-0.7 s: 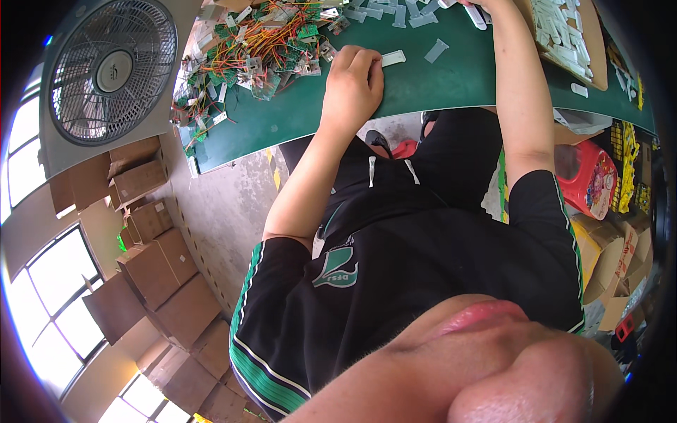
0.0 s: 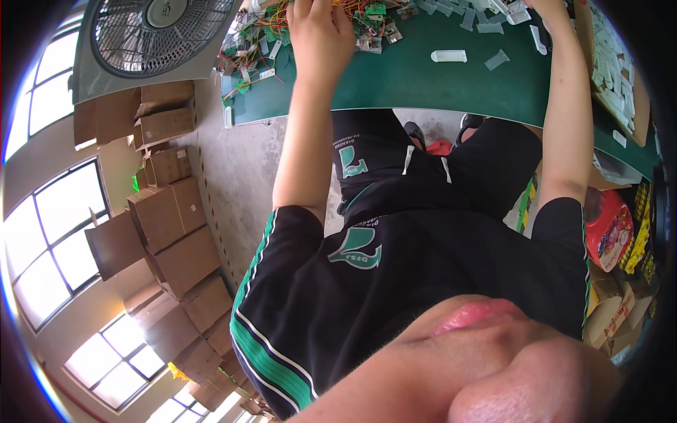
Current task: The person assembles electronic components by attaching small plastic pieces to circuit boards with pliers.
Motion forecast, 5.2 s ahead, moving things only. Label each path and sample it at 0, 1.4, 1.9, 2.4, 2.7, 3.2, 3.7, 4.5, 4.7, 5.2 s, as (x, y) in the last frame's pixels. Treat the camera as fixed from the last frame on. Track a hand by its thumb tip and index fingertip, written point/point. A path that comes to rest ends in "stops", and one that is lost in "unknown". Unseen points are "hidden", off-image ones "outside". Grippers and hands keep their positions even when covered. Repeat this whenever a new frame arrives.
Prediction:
small circuit board assembly with wires: hidden (364, 52) (365, 73) (360, 73) (390, 70) (387, 72) (374, 69) (353, 64) (360, 60) (359, 74)
right hand: outside outside outside outside (431, 5)/(434, 7) (449, 10)/(448, 10) (456, 49)/(461, 53) (436, 65)/(442, 47) (434, 55)/(453, 44) (440, 30)/(446, 23)

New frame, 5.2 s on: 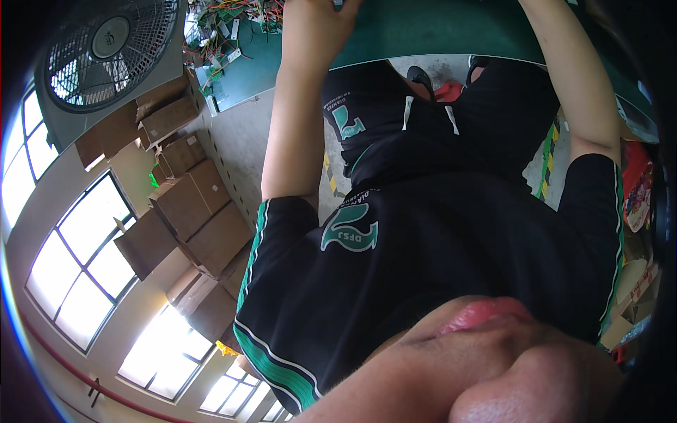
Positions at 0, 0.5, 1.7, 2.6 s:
small circuit board assembly with wires: (335, 29) (340, 41) (396, 8) (406, 15)
left hand: outside outside outside (396, 25)/outside
right hand: outside outside (429, 0)/outside outside

